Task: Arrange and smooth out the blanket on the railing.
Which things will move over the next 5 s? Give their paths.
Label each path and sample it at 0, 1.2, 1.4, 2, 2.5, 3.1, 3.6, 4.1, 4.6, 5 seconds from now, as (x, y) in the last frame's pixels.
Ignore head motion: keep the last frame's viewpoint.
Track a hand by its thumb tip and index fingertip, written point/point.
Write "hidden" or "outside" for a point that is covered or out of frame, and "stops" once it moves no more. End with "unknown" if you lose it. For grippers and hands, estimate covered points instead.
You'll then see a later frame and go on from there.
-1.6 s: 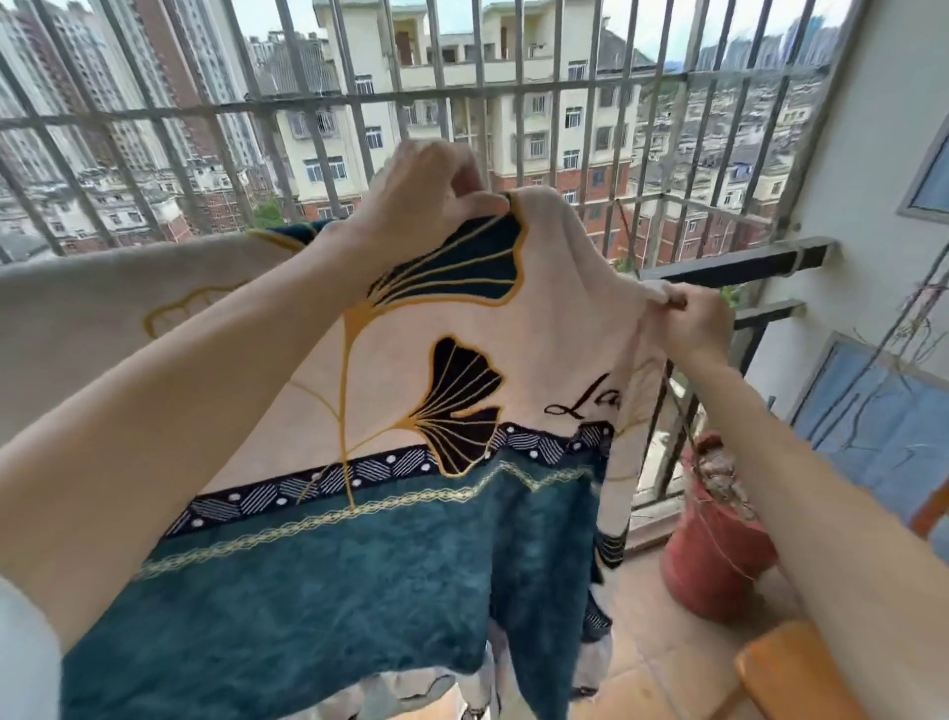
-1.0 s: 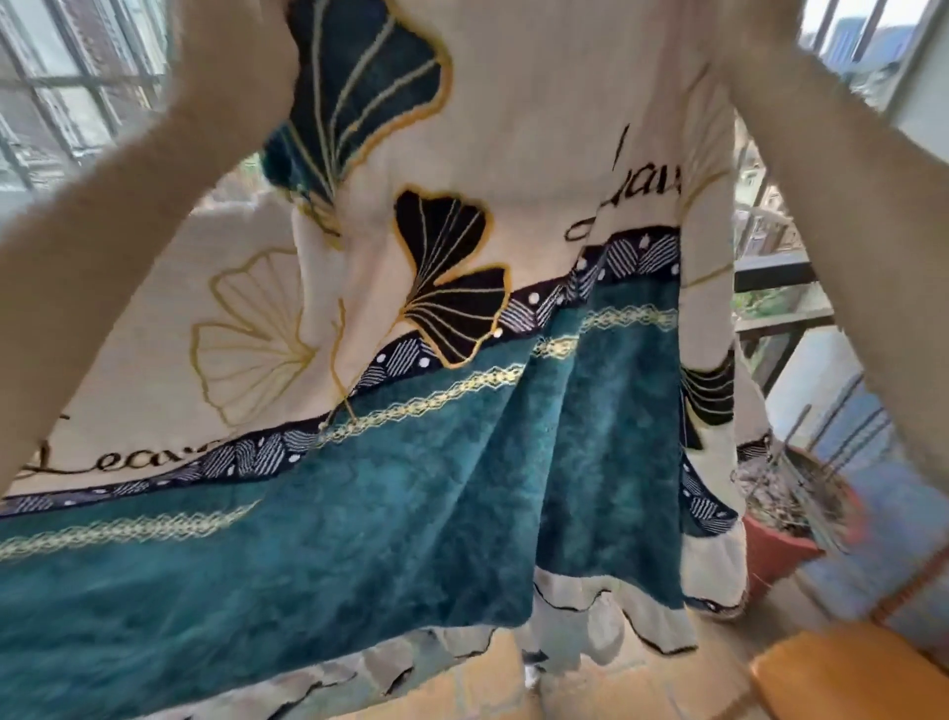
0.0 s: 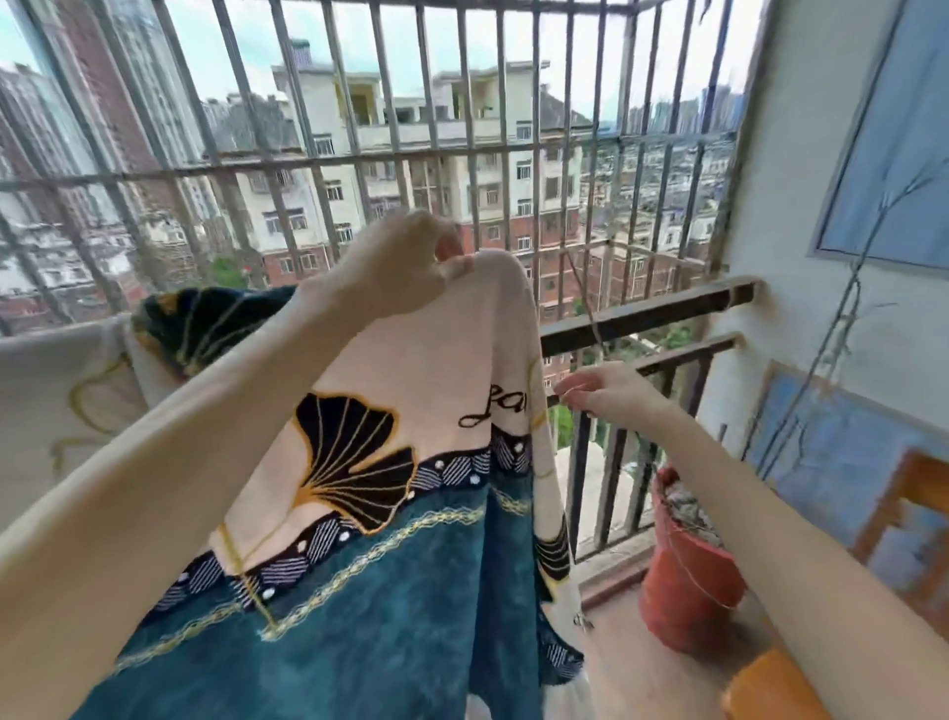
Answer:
cream and teal ginkgo-leaf blanket: (334, 512) (423, 441) (411, 449) (349, 476) (310, 495) (283, 497) (244, 514) (145, 568) (122, 568) (37, 580)
left hand: (467, 260)/(461, 260) (553, 436)/(546, 463) (564, 462)/(561, 516) (524, 549)/(536, 571) (540, 621)/(538, 650) (522, 638)/(520, 668) (306, 505)/(307, 538) (230, 697)/outside outside (20, 649)/(35, 693)
right hand: (565, 399)/(554, 392) (602, 308)/(594, 310) (596, 335)/(591, 339) (542, 406)/(542, 407) (517, 483)/(538, 501) (518, 552)/(529, 577) (364, 511)/(420, 538) (262, 473)/(277, 476) (346, 657)/(334, 618) (297, 588)/(316, 614)

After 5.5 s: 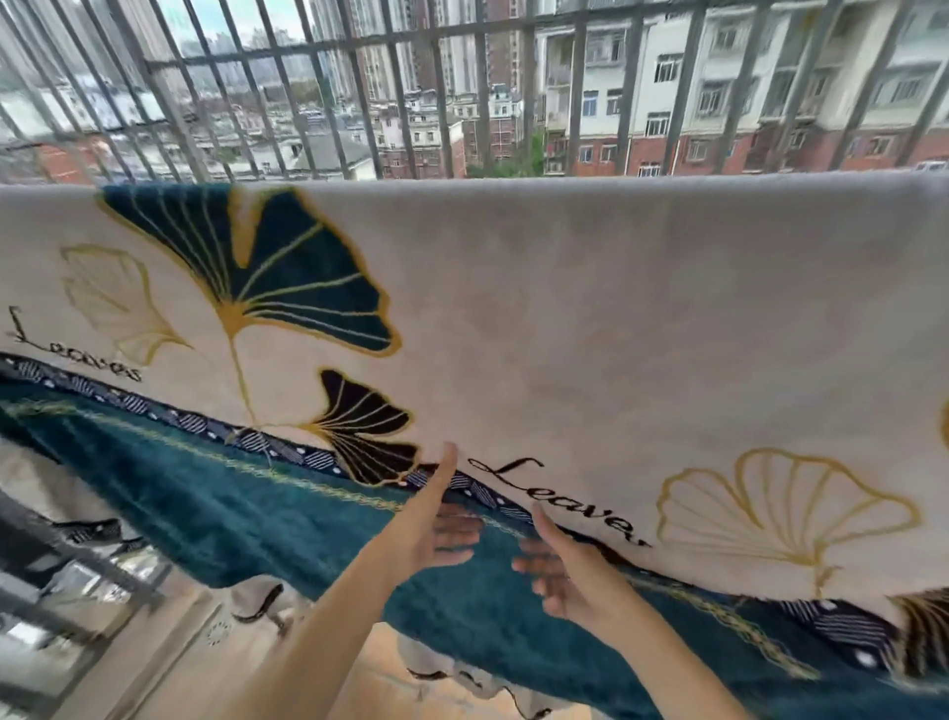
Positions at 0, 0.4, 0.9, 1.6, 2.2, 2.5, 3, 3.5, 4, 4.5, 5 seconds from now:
cream and teal ginkgo-leaf blanket: (482, 408) (482, 408) (482, 408) (482, 408) (220, 372) (194, 382) (156, 435) (65, 402) outside outside (85, 392)
left hand: (452, 445)/(473, 511) (463, 473)/(476, 519) (325, 500)/(262, 502) (271, 371)/(283, 373) (135, 198)/(145, 178) (149, 205)/(132, 181) (164, 339)/(148, 336) (20, 281)/(7, 249) outside outside outside
right hand: (527, 508)/(517, 549) (551, 514)/(544, 518) (373, 505)/(389, 517) (368, 409)/(349, 414) (185, 192)/(208, 175) (204, 173)/(231, 174) (223, 344)/(226, 349) (85, 303)/(103, 281) (3, 229)/(20, 185) outside/(22, 203) (106, 397)/(98, 400)

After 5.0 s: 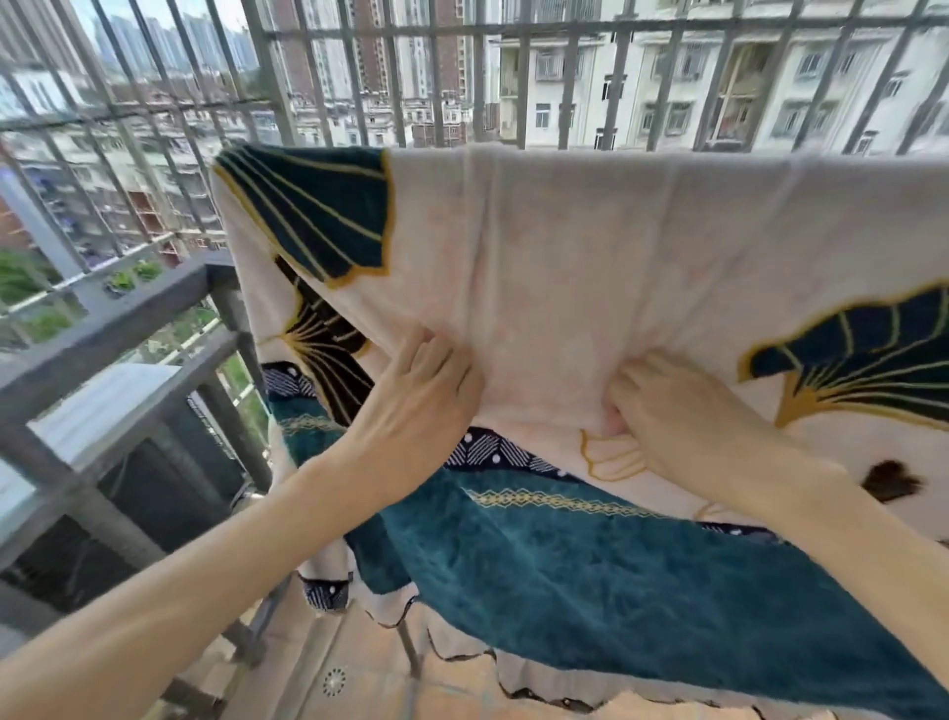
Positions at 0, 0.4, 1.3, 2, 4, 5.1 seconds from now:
cream and teal ginkgo-leaf blanket: (578, 416) (546, 377) (522, 361) (504, 403) hidden (433, 385)
left hand: (448, 381)/(456, 392) (370, 252)/(372, 177) (277, 185)/(291, 187) (265, 330)/(272, 334) unknown
right hand: (649, 422)/(629, 425) (617, 378)/(599, 372) (501, 161)/(515, 163) (446, 333)/(469, 352) unknown

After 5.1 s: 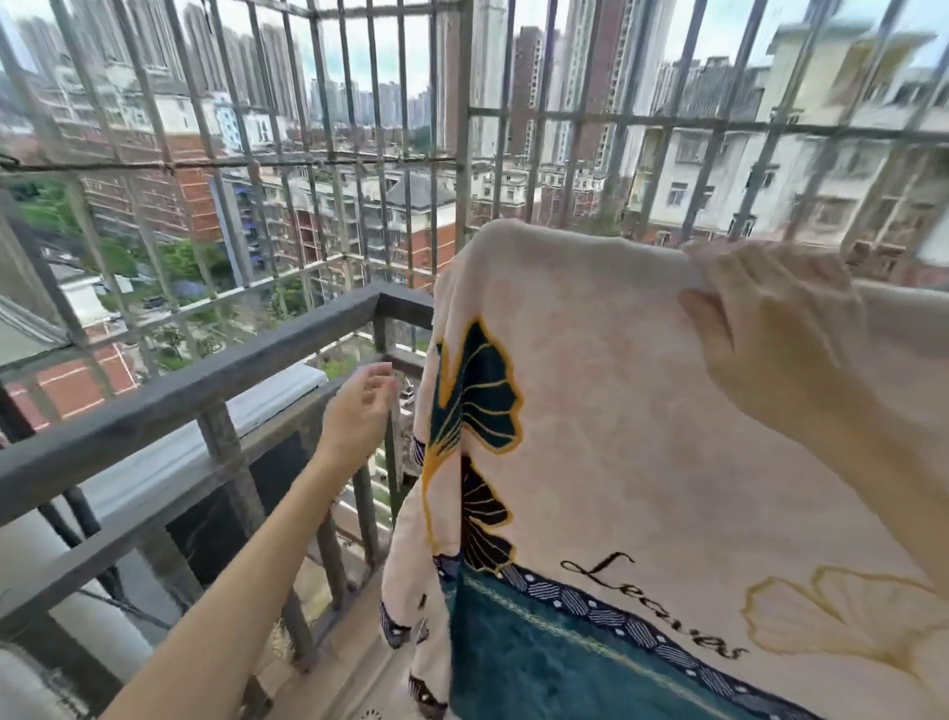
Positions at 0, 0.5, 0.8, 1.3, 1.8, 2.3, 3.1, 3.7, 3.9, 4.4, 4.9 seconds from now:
cream and teal ginkgo-leaf blanket: (652, 490) (847, 552) (847, 552) (847, 552) (847, 552) outside outside hidden hidden hidden hidden
left hand: (395, 380)/(394, 368) (760, 256)/(772, 228) outside outside unknown
right hand: (694, 282)/(698, 242) outside outside unknown

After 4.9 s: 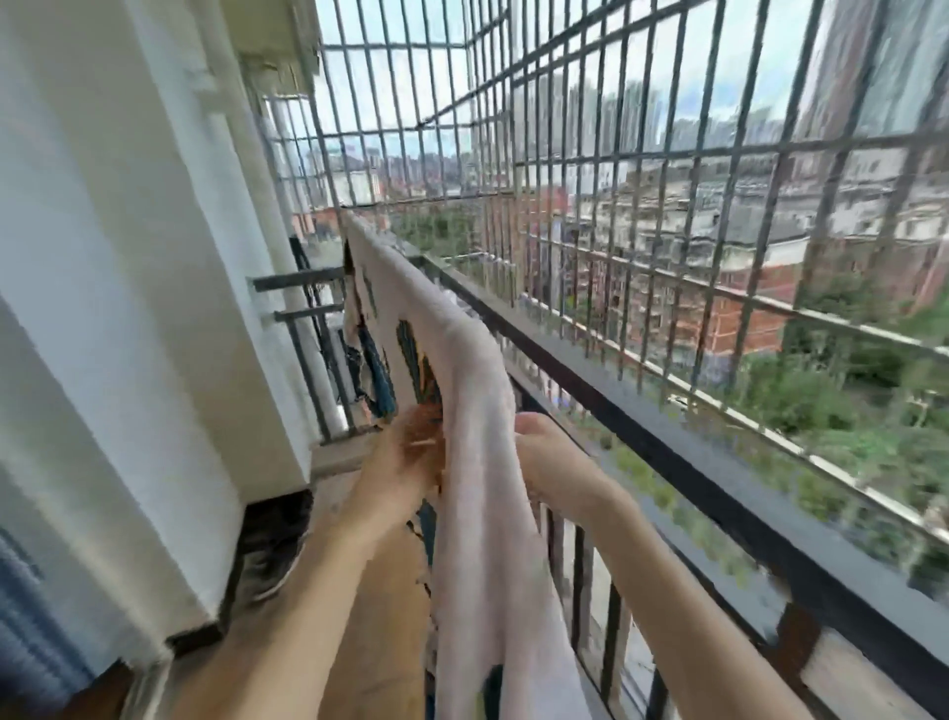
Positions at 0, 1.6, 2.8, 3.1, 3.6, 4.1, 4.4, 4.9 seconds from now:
cream and teal ginkgo-leaf blanket: (460, 445) (443, 460) (463, 451) (460, 495) (466, 503) (466, 529) (476, 539) (460, 516)
left hand: (461, 430)/(468, 421) (437, 447)/(462, 446) (300, 320)/(289, 397) (379, 465)/(379, 530) (488, 503)/(445, 506) (435, 520)/(395, 514) (471, 609)/(471, 577) (257, 585)/(262, 587)
right hand: (480, 449)/(482, 475) (507, 454)/(532, 463) (619, 263)/(623, 331) (546, 427)/(556, 478) (513, 521)/(526, 498) (542, 494)/(561, 518) (556, 584)/(539, 583) (659, 485)/(654, 472)

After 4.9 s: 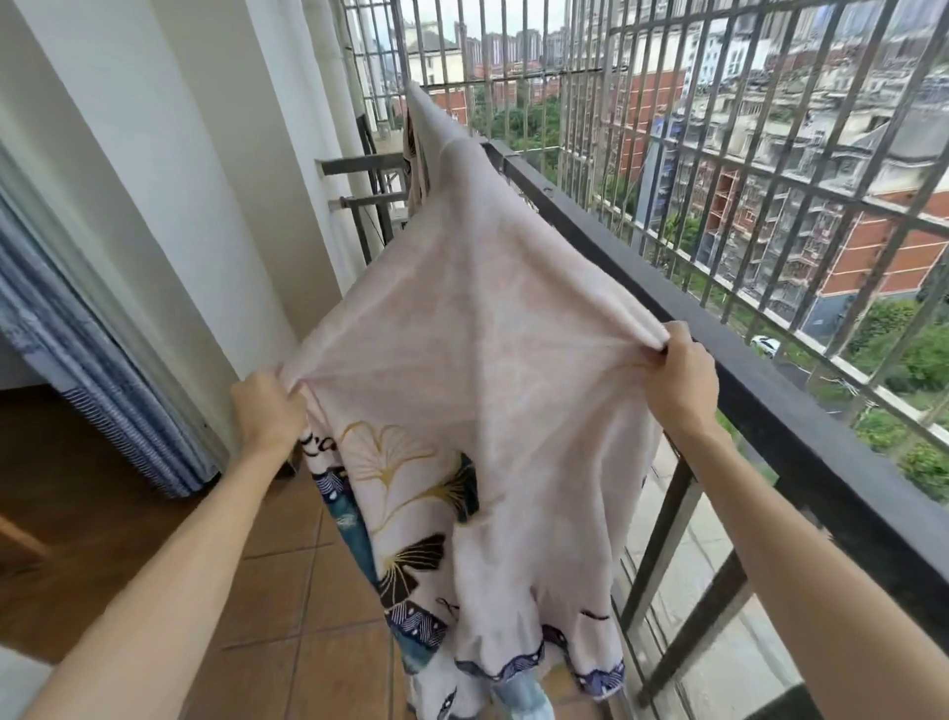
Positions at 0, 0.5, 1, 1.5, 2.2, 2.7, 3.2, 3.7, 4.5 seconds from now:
cream and teal ginkgo-leaf blanket: (482, 386) (482, 413) (467, 387) (478, 309) (470, 248) (471, 237) (469, 269) (440, 179) (311, 215)
left hand: (292, 390)/(297, 393) (390, 492)/(386, 474) (349, 428)/(347, 414) (426, 231)/(429, 252) (433, 213)/(450, 215) (424, 252)/(426, 297) (437, 317)/(437, 352) (444, 200)/(456, 213) (256, 226)/(265, 218)
right hand: (665, 359)/(663, 348) (579, 423)/(575, 431) (594, 397)/(572, 389) (519, 237)/(522, 260) (479, 215)/(475, 209) (527, 276)/(516, 279) (509, 356)/(503, 333) (475, 179)/(481, 200) (334, 201)/(338, 181)

